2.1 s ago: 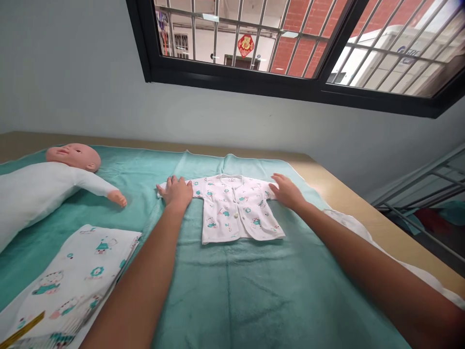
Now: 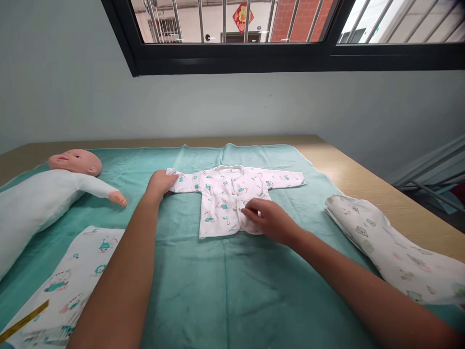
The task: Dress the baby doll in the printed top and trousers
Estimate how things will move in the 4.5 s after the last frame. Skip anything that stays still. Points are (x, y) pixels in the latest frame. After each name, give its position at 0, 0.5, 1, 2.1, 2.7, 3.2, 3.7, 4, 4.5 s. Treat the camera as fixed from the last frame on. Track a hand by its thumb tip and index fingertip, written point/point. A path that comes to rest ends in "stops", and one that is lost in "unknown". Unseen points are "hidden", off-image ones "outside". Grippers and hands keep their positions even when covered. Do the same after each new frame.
white baby top with teal print: (232, 200) (237, 202) (243, 203) (236, 201) (234, 201) (241, 202) stops
left hand: (179, 178)/(176, 178) (224, 167)/(226, 175) (251, 185)/(251, 183) (207, 176)/(207, 179) (222, 185)/(219, 174) (229, 180)/(228, 174) (241, 193)/(239, 183) (266, 212)/(266, 197) (279, 231)/(280, 223)
right hand: (243, 211)/(248, 218) (246, 214)/(250, 193) (256, 193)/(254, 192) (246, 190)/(237, 186) (232, 201)/(229, 188) (262, 174)/(259, 175) (290, 176)/(302, 174) (295, 173)/(300, 175) (246, 172)/(246, 175)

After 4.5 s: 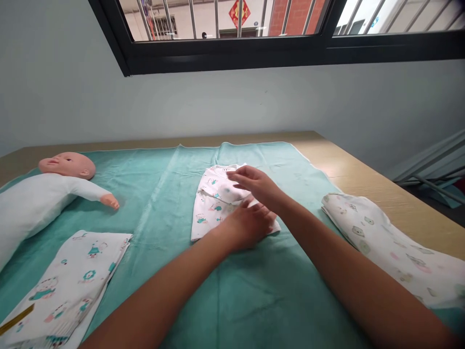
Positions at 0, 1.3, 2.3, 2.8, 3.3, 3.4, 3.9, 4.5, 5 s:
white baby top with teal print: (232, 201) (234, 199) (231, 201) (232, 200) (233, 197) (233, 197) (233, 200) (232, 212) (237, 212)
left hand: (274, 231)/(275, 222) (248, 204)/(244, 188) (210, 176)/(210, 168) (216, 171)/(213, 165) (211, 167)/(209, 166) (211, 168)/(208, 165) (212, 178)/(210, 178) (195, 223)/(205, 225) (202, 216)/(215, 217)
right hand: (238, 171)/(238, 174) (236, 180)/(240, 170) (245, 171)/(246, 170) (245, 161)/(243, 165) (251, 156)/(247, 162) (249, 158)/(246, 160) (249, 181)/(247, 182) (269, 207)/(250, 208) (269, 203)/(251, 205)

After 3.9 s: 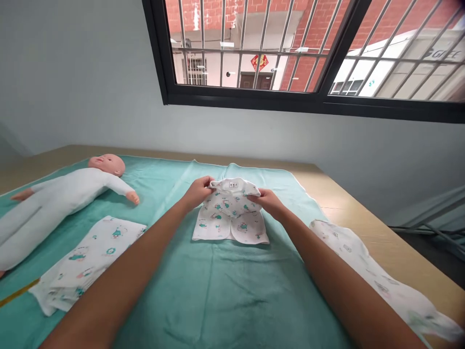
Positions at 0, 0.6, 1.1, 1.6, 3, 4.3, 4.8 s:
white baby top with teal print: (231, 211) (228, 221) (233, 221) (236, 221) (233, 222) (115, 237) (88, 259)
left hand: (217, 190)/(216, 190) (197, 224)/(205, 227) (204, 219)/(214, 223) (235, 233)/(237, 214) (205, 217)/(202, 220) (54, 249)/(70, 242) (33, 296)/(44, 300)
right hand: (246, 198)/(245, 198) (260, 222)/(244, 220) (260, 218)/(245, 217) (241, 231)/(244, 211) (251, 210)/(257, 209) (144, 190)/(148, 192) (113, 210)/(121, 207)

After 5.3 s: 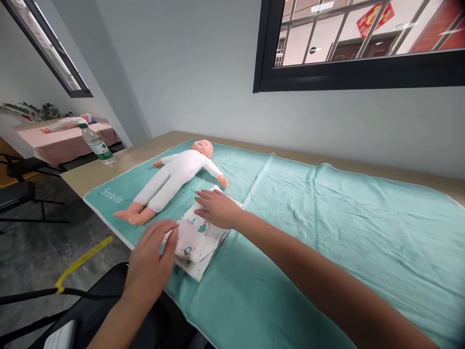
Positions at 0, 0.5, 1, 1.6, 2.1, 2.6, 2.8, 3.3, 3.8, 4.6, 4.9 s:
white baby top with pale olive print: outside outside outside outside outside hidden outside outside outside outside (410, 348)
left hand: (176, 230)/(178, 226) (207, 242)/(208, 224) (230, 236)/(222, 205) outside outside outside outside outside outside (445, 340)/(422, 341) outside
right hand: (196, 211)/(196, 203) (202, 214)/(202, 198) (307, 229)/(296, 213) unknown

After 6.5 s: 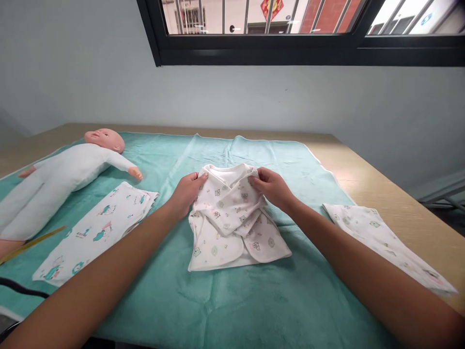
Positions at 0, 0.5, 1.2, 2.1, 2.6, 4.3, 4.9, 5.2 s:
white baby top with pale olive print: (234, 218) (236, 189) (237, 190) stops
left hand: (211, 174)/(208, 184) (218, 157)/(217, 157) (233, 186)/(234, 176) (228, 199)/(231, 187) (224, 200)/(228, 191) unknown
right hand: (251, 178)/(254, 183) (252, 157)/(253, 161) (252, 193)/(256, 183) (271, 192)/(270, 184) (263, 190)/(260, 184) (300, 177)/(299, 165) (251, 182)/(250, 172) (250, 183)/(252, 179)

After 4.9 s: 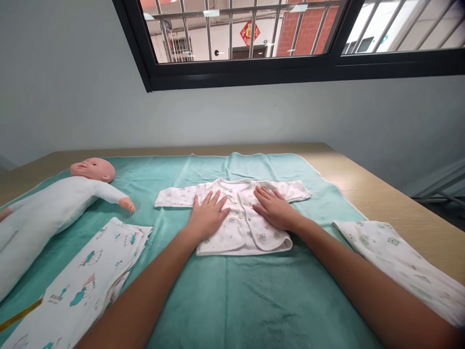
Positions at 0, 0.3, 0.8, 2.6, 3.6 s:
left hand: (229, 209)/(228, 197) (232, 212)/(229, 201) (241, 223)/(240, 225) (238, 257)/(233, 262) (210, 202)/(206, 190)
right hand: (253, 204)/(250, 192) (252, 206)/(253, 200) (252, 207)/(256, 213) unknown

